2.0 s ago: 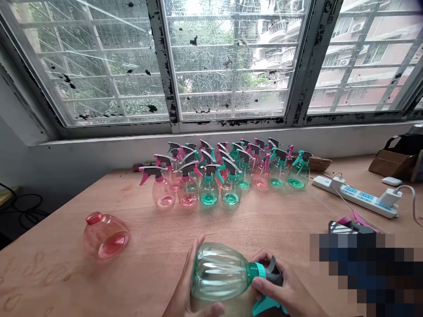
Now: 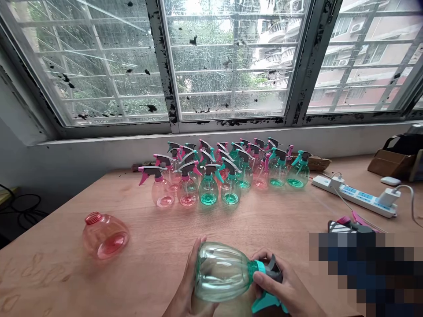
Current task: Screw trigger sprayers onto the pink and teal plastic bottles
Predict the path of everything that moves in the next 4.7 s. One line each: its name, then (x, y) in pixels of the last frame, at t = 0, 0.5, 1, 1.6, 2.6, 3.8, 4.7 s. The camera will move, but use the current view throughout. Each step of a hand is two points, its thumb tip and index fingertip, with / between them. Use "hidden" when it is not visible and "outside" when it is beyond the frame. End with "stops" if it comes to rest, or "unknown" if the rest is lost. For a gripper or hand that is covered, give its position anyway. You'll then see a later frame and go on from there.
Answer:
left hand: (216, 294)/(199, 241) (212, 287)/(198, 241) (215, 289)/(198, 241) (215, 301)/(196, 240) (218, 308)/(197, 240) (213, 290)/(201, 242) (216, 298)/(199, 241)

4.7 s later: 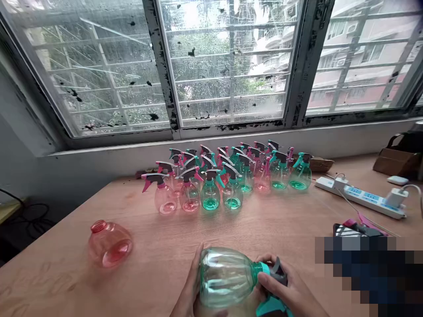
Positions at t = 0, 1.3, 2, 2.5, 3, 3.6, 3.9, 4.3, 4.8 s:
left hand: (220, 306)/(201, 247) (218, 311)/(201, 248) (219, 304)/(199, 247) (219, 303)/(200, 248) (220, 300)/(201, 247) (223, 310)/(199, 248) (221, 302)/(203, 248) (223, 302)/(203, 248) outside/(207, 256)
right hand: (258, 274)/(258, 271) (257, 279)/(256, 275) (258, 275)/(258, 275) (258, 277)/(258, 275) (257, 279)/(260, 280) (257, 281)/(259, 277) (259, 273)/(258, 272) (258, 275)/(259, 276) (259, 282)/(261, 284)

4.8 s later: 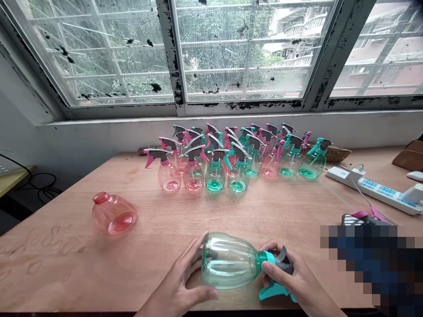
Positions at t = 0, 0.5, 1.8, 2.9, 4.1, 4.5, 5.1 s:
teal spray bottle with trigger sprayer: (237, 262) (237, 261) (238, 264) (237, 263) (243, 239) (223, 221) (218, 205)
left hand: (217, 294)/(209, 233) (216, 295)/(206, 231) (216, 300)/(205, 232) (215, 294)/(201, 231) (215, 292)/(204, 201) (181, 245)/(160, 181) (186, 248)/(157, 166)
right hand: (262, 262)/(262, 263) (263, 260)/(262, 260) (262, 261)/(261, 259) (262, 262)/(260, 259) (278, 249)/(276, 232) (266, 240)/(265, 220) (253, 218)/(256, 204)

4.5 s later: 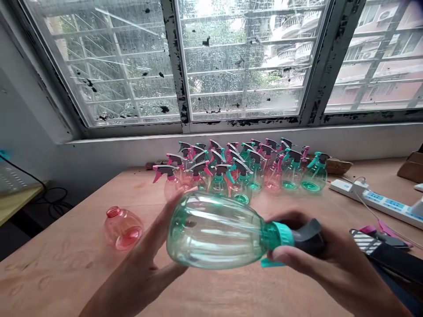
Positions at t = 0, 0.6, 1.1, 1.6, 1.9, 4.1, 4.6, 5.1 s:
teal spray bottle with trigger sprayer: (228, 232) (223, 218) (218, 211) (211, 220) (204, 228) (264, 191) stops
pink plastic bottle: (124, 228) (124, 228) (124, 228) (124, 228) (124, 228) (237, 251) (224, 260) (226, 256)
pink and grey trigger sprayer: (379, 234) (379, 234) (379, 234) (379, 234) (379, 234) (379, 234) (375, 230) (358, 198)
left hand: (190, 256)/(173, 196) (195, 258)/(171, 183) (197, 248)/(179, 180) (181, 224)/(188, 182) (175, 198)/(189, 191) (239, 264)/(239, 235) (228, 275)/(220, 238) (229, 271)/(214, 231)
right hand: (266, 251)/(265, 232) (255, 231)/(257, 218) (247, 231)/(250, 214) (237, 250)/(241, 221) (229, 258)/(228, 233) unknown

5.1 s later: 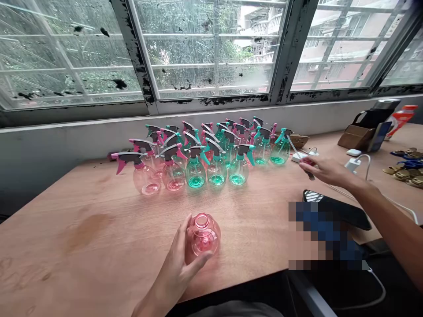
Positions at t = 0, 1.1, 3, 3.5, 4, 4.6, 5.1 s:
pink plastic bottle: (204, 235) (206, 231) hidden hidden (198, 236) (195, 246) (192, 248)
pink and grey trigger sprayer: (309, 166) (278, 229) hidden hidden (226, 223) (231, 257) (238, 282)
right hand: (299, 163)/(301, 168) (272, 244)/(255, 226) unknown

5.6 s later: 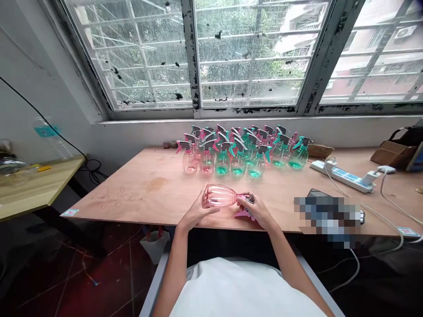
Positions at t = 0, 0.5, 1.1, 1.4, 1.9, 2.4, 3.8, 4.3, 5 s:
left hand: (217, 200)/(216, 189) (217, 200)/(217, 190) (220, 199)/(219, 189) (220, 198)/(219, 188) (220, 196)/(219, 187) (220, 197)/(215, 188) (217, 201)/(206, 185) (215, 204)/(206, 188) (213, 199)/(209, 189)

